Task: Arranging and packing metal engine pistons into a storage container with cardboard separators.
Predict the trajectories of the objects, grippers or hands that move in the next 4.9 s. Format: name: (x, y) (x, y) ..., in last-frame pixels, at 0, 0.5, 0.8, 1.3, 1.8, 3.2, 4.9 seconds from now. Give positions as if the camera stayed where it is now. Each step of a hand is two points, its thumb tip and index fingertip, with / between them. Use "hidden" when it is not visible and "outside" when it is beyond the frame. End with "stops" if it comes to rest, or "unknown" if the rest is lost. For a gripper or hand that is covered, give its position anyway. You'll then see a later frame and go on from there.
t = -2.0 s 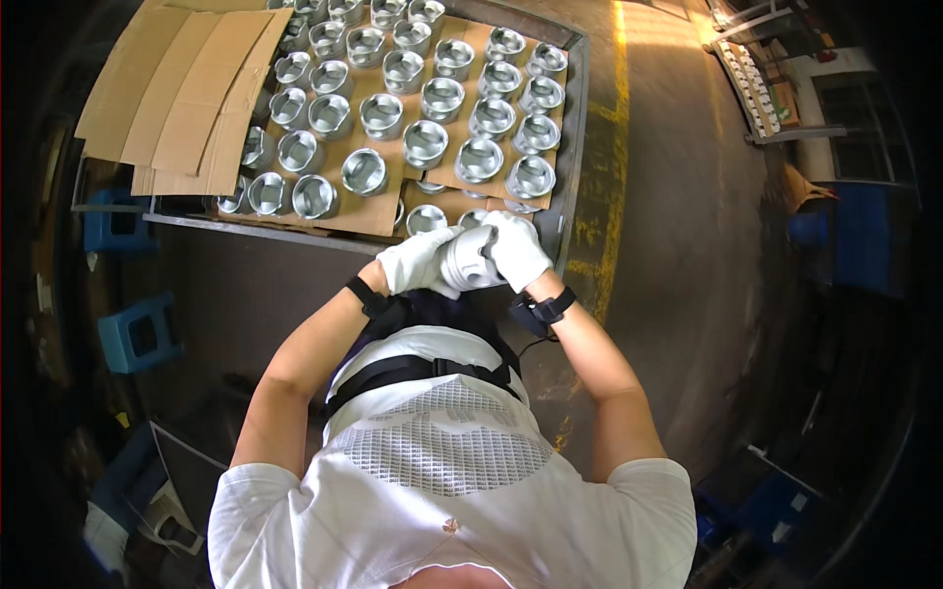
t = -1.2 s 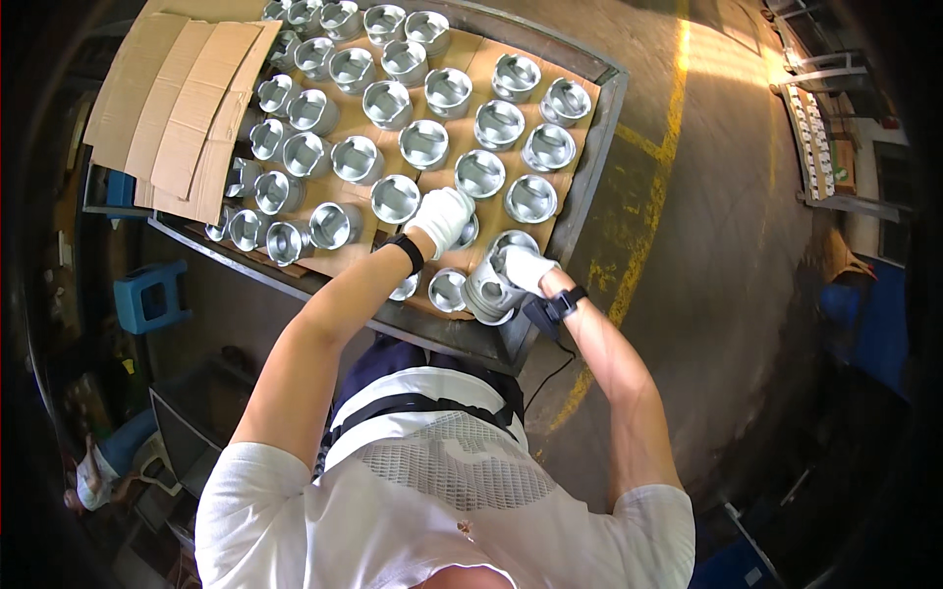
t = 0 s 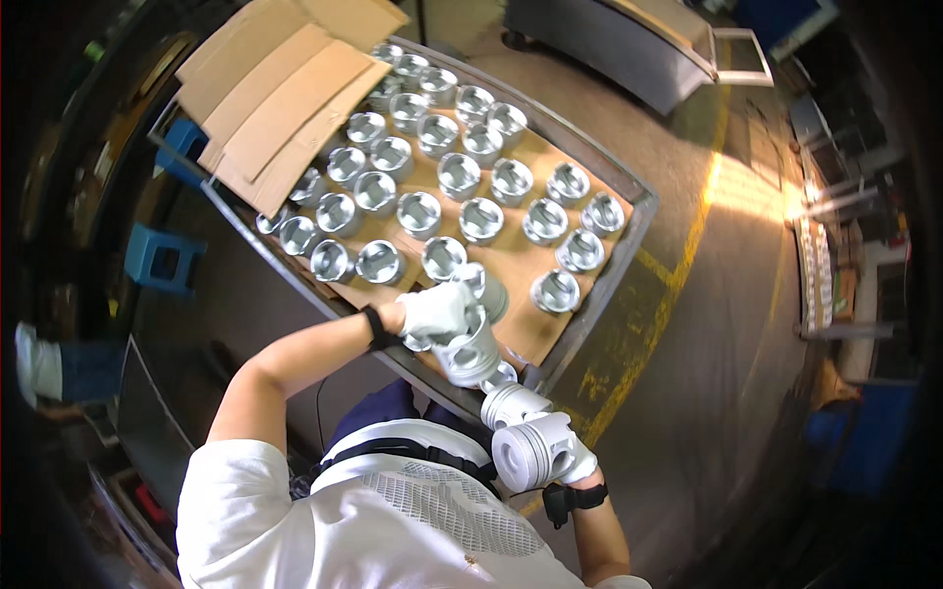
metal piston: (532, 452) (381, 437) (240, 435) (158, 444) (196, 473) (277, 442) (265, 455)
metal piston: (511, 406) (365, 398) (246, 406) (171, 436) (199, 472) (279, 438) (257, 468)
metal piston: (467, 350) (224, 478) (218, 532) (263, 554) (258, 567) (246, 550) (218, 513)
metal piston: (480, 290) (205, 460) (202, 518) (247, 542) (251, 557) (268, 531) (248, 466)
left hand: (463, 325)/(463, 327) (238, 470)/(234, 452) (219, 522)/(216, 507) (267, 546)/(263, 547) (279, 586)/(276, 572) (261, 539)/(271, 529) (237, 498)/(237, 497)
right hand: (529, 436)/(514, 420) (379, 429)/(367, 420) (260, 429)/(255, 425) (171, 432)/(175, 437) (196, 463)/(198, 471) (279, 444)/(280, 437) (241, 472)/(247, 469)

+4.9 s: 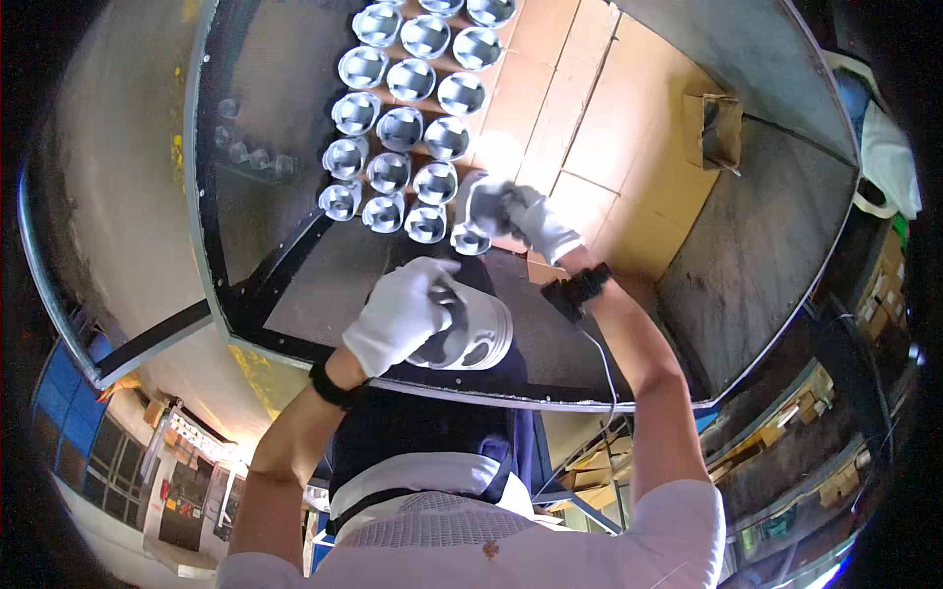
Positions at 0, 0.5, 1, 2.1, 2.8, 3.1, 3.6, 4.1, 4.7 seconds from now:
metal piston: (463, 327) (410, 310) (402, 292) (517, 112) (519, 110) (508, 107) stops
metal piston: (497, 208) (499, 152) stops
metal piston: hidden hidden hidden hidden hidden hidden hidden (356, 560) (330, 507)
left hand: (441, 311)/(452, 279) (389, 308)/(386, 279) (375, 286)/(371, 268) (412, 302)/(412, 273) (418, 309)/(418, 280) (412, 350)/(413, 320) (400, 464)/(415, 445) (444, 531)/(455, 520) (383, 534)/(384, 529)
right hand: (505, 204)/(498, 197) (512, 154)/(507, 149) (493, 188)/(472, 178) (529, 115)/(530, 113) (523, 117)/(532, 115) (535, 139)/(536, 149) (616, 419)/(619, 398) (423, 514)/(426, 504) (324, 485)/(322, 480)

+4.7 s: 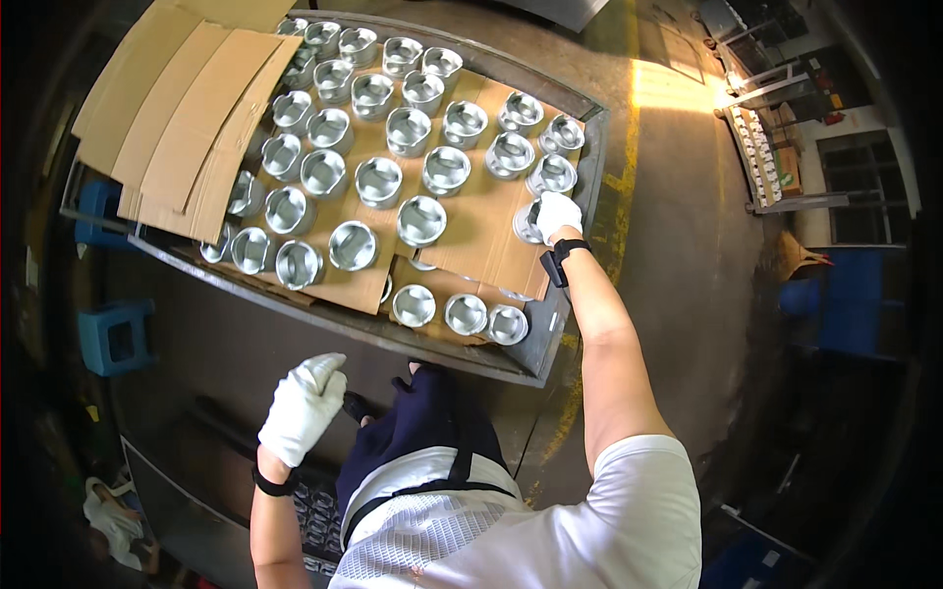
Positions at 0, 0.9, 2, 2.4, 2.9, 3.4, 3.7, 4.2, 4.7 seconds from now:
metal piston: (533, 222) (524, 210) (537, 417) (555, 431) (547, 410) (367, 462) (257, 502) (178, 540) (194, 569)
metal piston: (553, 175) (525, 184) (525, 378) (538, 385) (528, 352) (376, 361) (250, 425) (174, 492) (190, 534)
metal piston: (421, 221) (421, 221) (430, 220) (424, 215) (359, 397) (273, 568) outside outside (351, 564)
metal piston: (445, 169) (445, 169) (445, 169) (443, 164) (357, 346) (240, 559) outside outside (328, 580)
left hand: (337, 379)/(339, 362) (370, 329)/(373, 317) (434, 204)/(431, 200) (432, 201)/(429, 193) (344, 390)/(357, 377) (268, 549)/(262, 533) (285, 578)/(274, 567) outside (354, 552)/(362, 563)
right hand: (543, 205)/(544, 207) (546, 198)/(534, 201) (524, 414)/(520, 407) (541, 416)/(539, 403) (543, 382)/(524, 370) (390, 363)/(377, 364) (264, 402)/(263, 405) (173, 479)/(181, 479) (191, 520)/(193, 520)

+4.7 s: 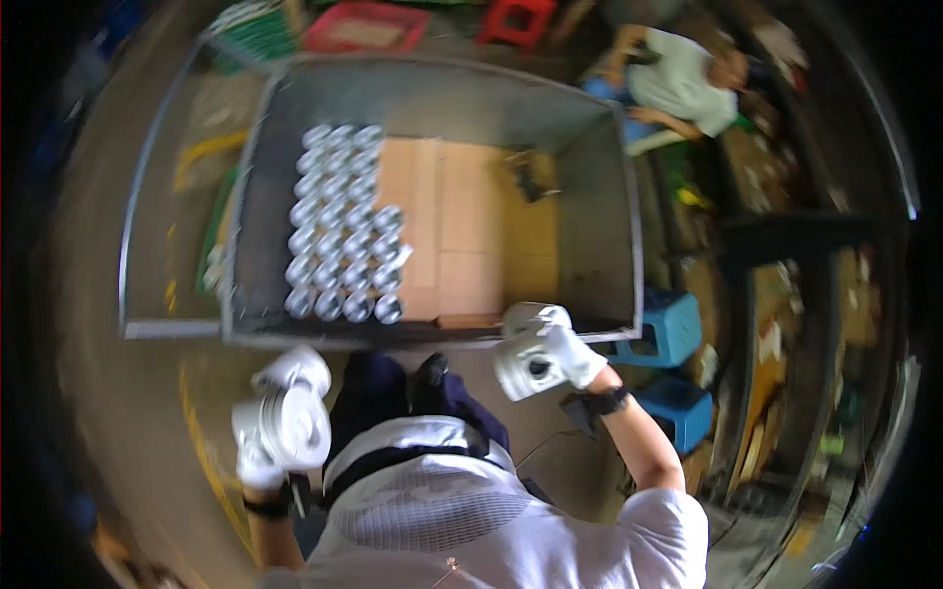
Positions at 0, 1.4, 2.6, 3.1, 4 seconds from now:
metal piston: (530, 367) (403, 200) (394, 203) (389, 205) (386, 199)
metal piston: (533, 322) (403, 167) (396, 171) stops
metal piston: (283, 430) (339, 351) (333, 335) (339, 340) (347, 316)
metal piston: (295, 374) (335, 303) (329, 294) (333, 298) (335, 270)
left hand: (288, 431)/(270, 408) (358, 353)/(349, 343) (350, 333)/(343, 326) (356, 339)/(343, 332) (356, 314)/(356, 310)
right hand: (525, 348)/(523, 343) (416, 183)/(413, 179) (398, 191)/(396, 187) stops

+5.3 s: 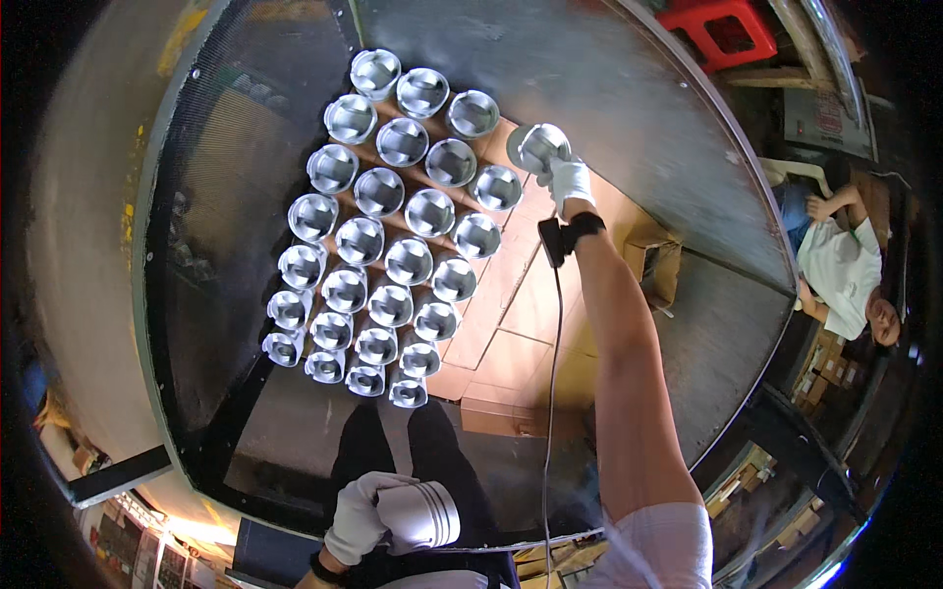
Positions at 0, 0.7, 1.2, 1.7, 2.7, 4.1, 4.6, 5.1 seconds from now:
metal piston: (418, 515) (407, 489) (430, 480) (473, 422) (451, 393) (433, 475) hidden hidden
metal piston: (539, 149) (525, 138) (518, 143) (518, 143) (518, 143) (518, 143) hidden hidden
left hand: (407, 507)/(402, 487) (403, 492)/(396, 475) (424, 469)/(411, 454) (370, 510)/(368, 488) (379, 511)/(379, 492) (367, 488)/(364, 480) (298, 561)/(292, 555) outside
right hand: (550, 156)/(544, 157) (531, 147)/(532, 156) (423, 470)/(434, 452) (482, 408)/(481, 397) (460, 400)/(456, 386) (516, 454)/(522, 457) unknown

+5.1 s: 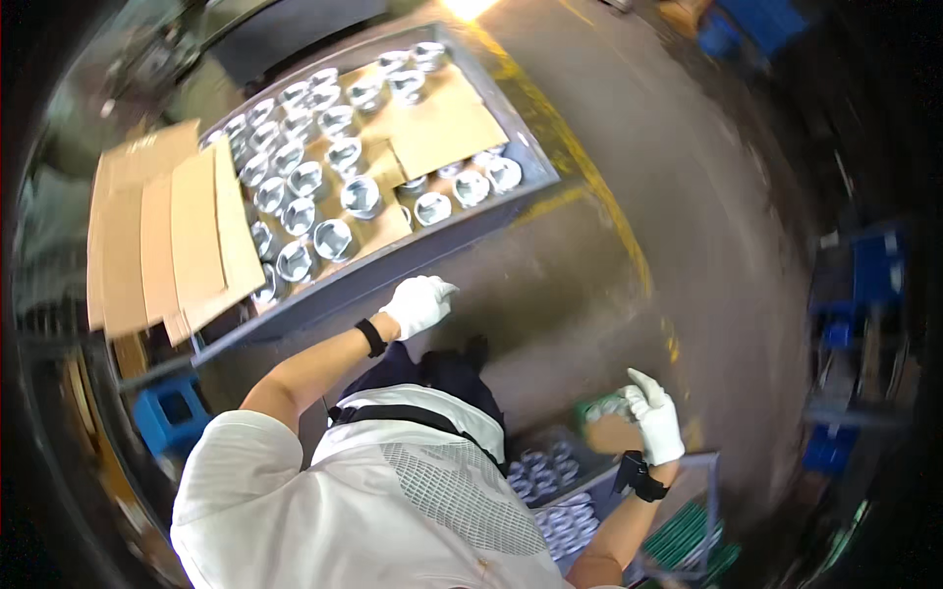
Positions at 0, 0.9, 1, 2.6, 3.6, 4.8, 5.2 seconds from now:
metal piston: (407, 85) (407, 85) (407, 85) (493, 73) (581, 145) (411, 319) (351, 443)
metal piston: (427, 56) (427, 56) (427, 56) (467, 76) (549, 131) (377, 341) (350, 474)
metal piston: (364, 94) (364, 94) (364, 94) (362, 105) (400, 106) (532, 506) (563, 497)
left hand: (441, 303)/(449, 291) (324, 255)/(327, 245) (321, 249)/(324, 240) (356, 95)/(357, 94) (393, 93)/(393, 90) (525, 497)/(508, 503) (568, 505)/(556, 510)
right hand: (627, 392)/(629, 372) (434, 123)/(431, 121) (430, 115)/(427, 112) (494, 90)/(481, 87) (572, 145)/(564, 145) (374, 318)/(384, 331) (352, 477)/(363, 480)

